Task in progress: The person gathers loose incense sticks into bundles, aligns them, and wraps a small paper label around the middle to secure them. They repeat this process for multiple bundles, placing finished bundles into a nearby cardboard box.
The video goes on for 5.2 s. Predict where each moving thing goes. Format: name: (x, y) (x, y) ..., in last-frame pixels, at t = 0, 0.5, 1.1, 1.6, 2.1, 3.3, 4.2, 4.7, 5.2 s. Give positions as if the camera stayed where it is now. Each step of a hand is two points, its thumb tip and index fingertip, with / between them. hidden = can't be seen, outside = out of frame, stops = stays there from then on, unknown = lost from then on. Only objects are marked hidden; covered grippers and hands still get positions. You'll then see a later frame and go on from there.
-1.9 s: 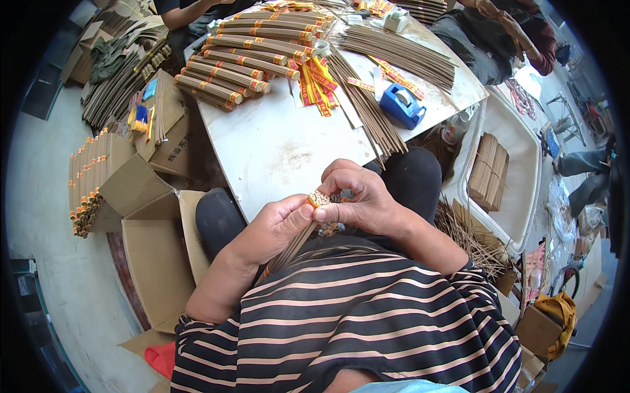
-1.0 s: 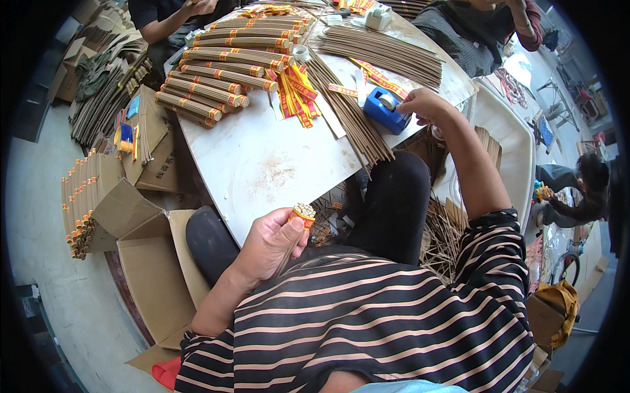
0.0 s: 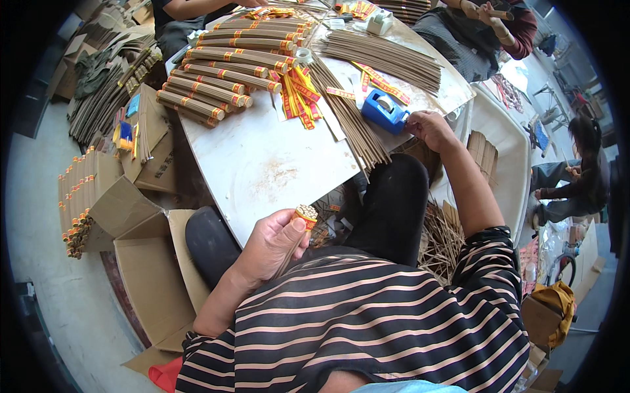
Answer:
labeled incense bundle: (289, 250) (289, 250) (267, 263) (270, 261) (282, 237) (271, 261) (269, 254) (225, 188) (247, 139)
right hand: (409, 116)/(409, 118) (409, 118)/(408, 121) (356, 178)/(357, 180) (283, 221)/(289, 214) (284, 204)/(293, 198) (281, 215)/(295, 201) (283, 189)/(276, 183) (246, 237)/(244, 216) (254, 173)/(259, 148)

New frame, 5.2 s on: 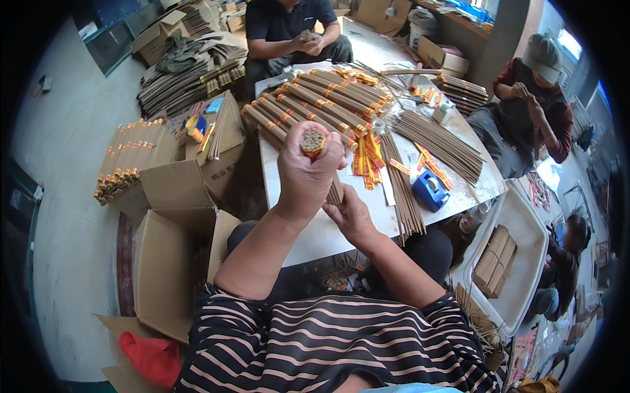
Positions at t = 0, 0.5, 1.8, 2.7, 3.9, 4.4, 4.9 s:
labeled incense bundle: (328, 177) (312, 174) (148, 219) (222, 270) (227, 269) stops
left hand: (338, 138)/(332, 138) (310, 113)/(305, 122) (141, 182)/(148, 191) (245, 272)/(246, 273) (246, 311)/(249, 313) (254, 315)/(254, 318) (224, 314)/(234, 313)
right hand: (322, 206)/(332, 188) (316, 205)/(330, 193) (302, 232)/(305, 228) (284, 227)/(295, 225) (295, 226)/(305, 225) (293, 229)/(306, 231) (290, 232)/(304, 233)

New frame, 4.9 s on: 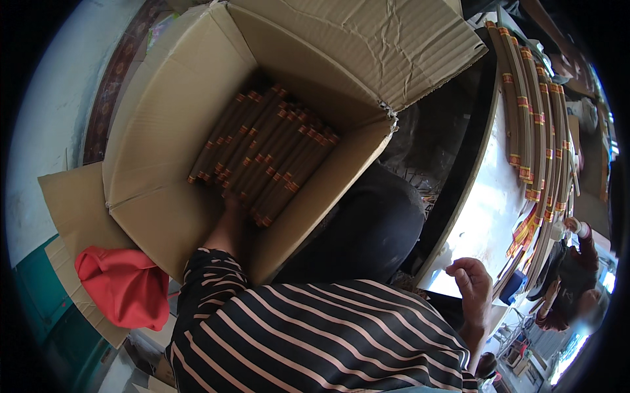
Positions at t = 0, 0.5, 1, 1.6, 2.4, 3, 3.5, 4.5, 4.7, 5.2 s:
bunch of loose incense sticks: (510, 272) (510, 272) (510, 272) (510, 272) (510, 272) (516, 256) (518, 255) (522, 260) (524, 273) (528, 304)
left hand: (226, 186)/(237, 185) (241, 163)/(247, 166) (175, 123)/(177, 124) (326, 74)/(320, 54) (497, 233)/(501, 225) (490, 266)/(491, 264) (486, 269)/(486, 265) (479, 278)/(478, 272) (477, 281)/(476, 275) (499, 320)/(504, 287)
right hand: (459, 269)/(456, 264) (465, 269)/(459, 267) (507, 300)/(507, 300) (503, 289)/(518, 289) (504, 283)/(517, 281) (495, 281)/(499, 278) (499, 281)/(501, 278) (501, 281)/(498, 281) (502, 291)/(498, 295) (488, 330)/(485, 330)

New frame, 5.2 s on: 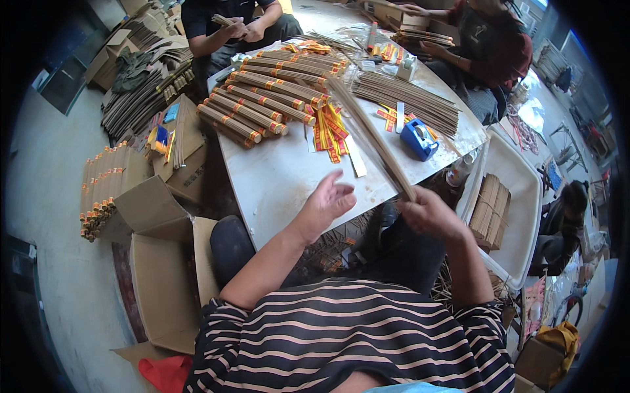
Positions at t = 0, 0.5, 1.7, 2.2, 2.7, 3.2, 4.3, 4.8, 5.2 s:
bunch of loose incense sticks: (377, 142) (280, 108) (273, 163) (280, 174) (278, 179) (285, 178) (283, 181) (298, 168) (274, 174)
handful of loose incense sticks: hidden hidden hidden hidden hidden (405, 93) (414, 77) (324, 150) hidden
left hand: (352, 195)/(344, 175) (310, 123)/(301, 106) (246, 105)/(249, 121) (258, 131)/(268, 151) (237, 140)/(247, 157) (254, 140)/(260, 156) (252, 145)/(258, 161) (266, 132)/(285, 126) (256, 145)/(265, 145)
right hand: (399, 206)/(402, 209) (286, 176)/(286, 162) (281, 203)/(295, 205) (294, 215)/(304, 220) (427, 112)/(427, 102) (433, 113)/(432, 103) (434, 99)/(438, 98) (345, 173)/(351, 182) (304, 200)/(319, 197)

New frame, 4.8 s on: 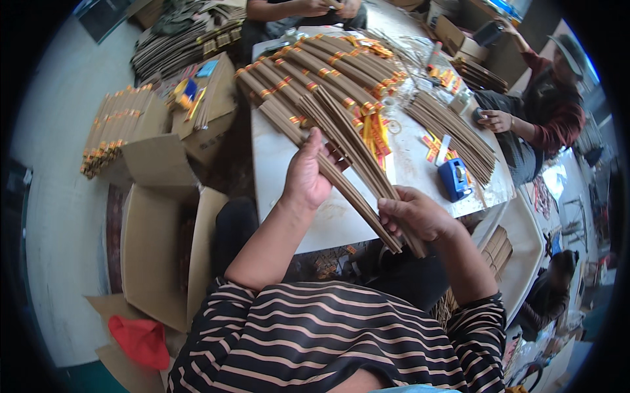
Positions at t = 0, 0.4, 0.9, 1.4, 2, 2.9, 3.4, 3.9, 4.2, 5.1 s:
bunch of loose incense sticks: (331, 175) (304, 175) (306, 134) (304, 141) (282, 180) (282, 210) (274, 217) (261, 196) (260, 196) (271, 214)
left hand: (311, 129)/(331, 126) (296, 140)/(304, 141) (326, 144)/(319, 120) (327, 153)/(325, 139) (277, 133)/(273, 140) (270, 159)/(269, 169) (260, 162)/(262, 172) (253, 151)/(251, 161) (242, 149)/(242, 159) (265, 175)/(266, 181)
right hand: (382, 199)/(383, 207) (330, 212)/(345, 212) (297, 181)/(309, 155) (296, 186)/(298, 174) (302, 228)/(306, 217) (297, 257)/(300, 250) (287, 262)/(290, 258) (295, 246)/(294, 228) (299, 241)/(317, 221) (282, 267)/(288, 264)

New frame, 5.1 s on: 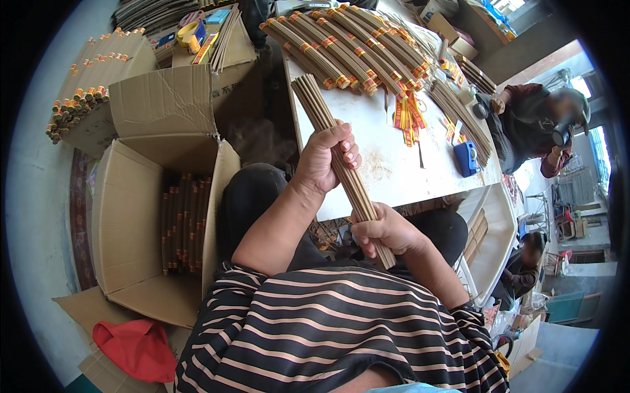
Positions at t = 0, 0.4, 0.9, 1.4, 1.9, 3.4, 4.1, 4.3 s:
bunch of loose incense sticks: (345, 169) (339, 166) (334, 161) (336, 160) (341, 158) (346, 162) (349, 162) (352, 161)
single incense stick: hidden hidden hidden hidden hidden (398, 140) (434, 151) (434, 151)
left hand: (344, 124)/(342, 132) (339, 121)/(337, 133) (341, 124)/(334, 133) (341, 121)/(335, 131) (348, 124)/(345, 138) (345, 130)/(348, 137) (350, 128)/(352, 138) (349, 128)/(357, 141)
right hand: (352, 228)/(353, 225) (350, 219)/(349, 215) (348, 213)/(351, 209) (350, 214)/(355, 207) (355, 189)/(357, 182) (399, 166)/(400, 170) (379, 177)/(377, 165) (369, 175)/(366, 161)

